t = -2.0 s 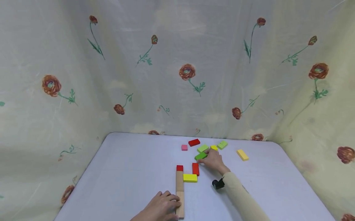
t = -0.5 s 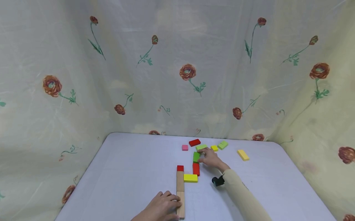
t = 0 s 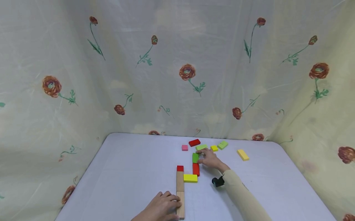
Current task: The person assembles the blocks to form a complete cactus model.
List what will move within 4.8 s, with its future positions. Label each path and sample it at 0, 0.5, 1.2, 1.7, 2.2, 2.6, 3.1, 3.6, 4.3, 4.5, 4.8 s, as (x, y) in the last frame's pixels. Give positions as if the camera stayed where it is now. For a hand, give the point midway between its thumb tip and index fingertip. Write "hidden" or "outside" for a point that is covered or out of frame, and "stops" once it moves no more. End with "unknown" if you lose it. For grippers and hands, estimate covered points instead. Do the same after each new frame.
pale yellow rectangular block: (242, 155) (242, 155) (242, 155) (242, 155) (242, 155) (243, 155) (239, 155) (235, 156) (209, 150) (200, 150) (188, 152)
right hand: (199, 154) (198, 154) (204, 150) (229, 145) (244, 151) (244, 152) (241, 153) (238, 154) (212, 148) (203, 148) (192, 150)

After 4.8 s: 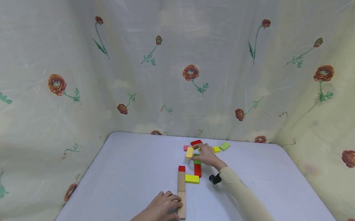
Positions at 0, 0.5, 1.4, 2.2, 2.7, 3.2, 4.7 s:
pale yellow rectangular block: (190, 152) (183, 156) (182, 159) stops
right hand: (194, 151) (188, 153) (186, 155) (186, 157) (188, 154) (211, 139) (227, 145)

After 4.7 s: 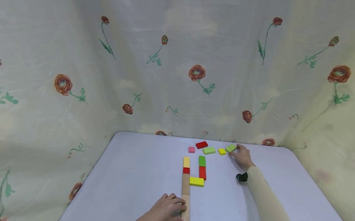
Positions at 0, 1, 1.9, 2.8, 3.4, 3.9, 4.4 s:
light green rectangular block: (231, 148) (219, 139) (188, 152) stops
right hand: (234, 147) (221, 138) (192, 149) stops

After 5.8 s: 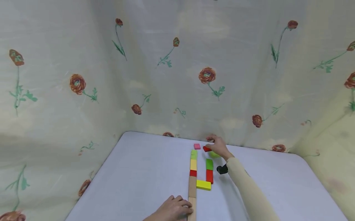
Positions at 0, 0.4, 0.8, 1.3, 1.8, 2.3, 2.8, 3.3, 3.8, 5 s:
right hand: (207, 140) (203, 142) (201, 142) (201, 144) (199, 145) (199, 145) (199, 145) (204, 141) (212, 143) (211, 165)

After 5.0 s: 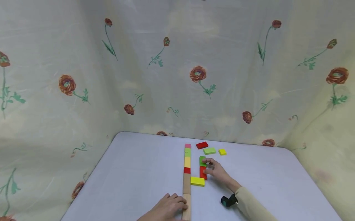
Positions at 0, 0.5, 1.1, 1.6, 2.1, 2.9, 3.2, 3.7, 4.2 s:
light green rectangular block: (210, 150) (210, 150) (210, 150) (210, 150) (212, 151) (207, 149) (198, 145) (176, 162) (174, 167)
left hand: (191, 209) (192, 208) (197, 156) (209, 146) (214, 149) (210, 147) (200, 145) (178, 162) (177, 165)

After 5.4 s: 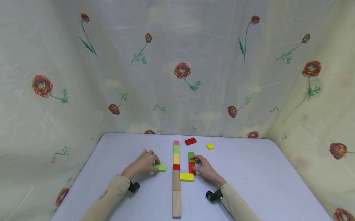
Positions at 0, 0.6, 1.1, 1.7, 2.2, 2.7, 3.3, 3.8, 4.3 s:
light green rectangular block: (160, 168) (165, 171) stops
left hand: (164, 165) (169, 167) (170, 168) (181, 188) (182, 193) stops
right hand: (194, 159) (194, 159) (194, 159) (194, 159) (200, 153) (213, 144) (211, 142) (199, 139) (194, 140)

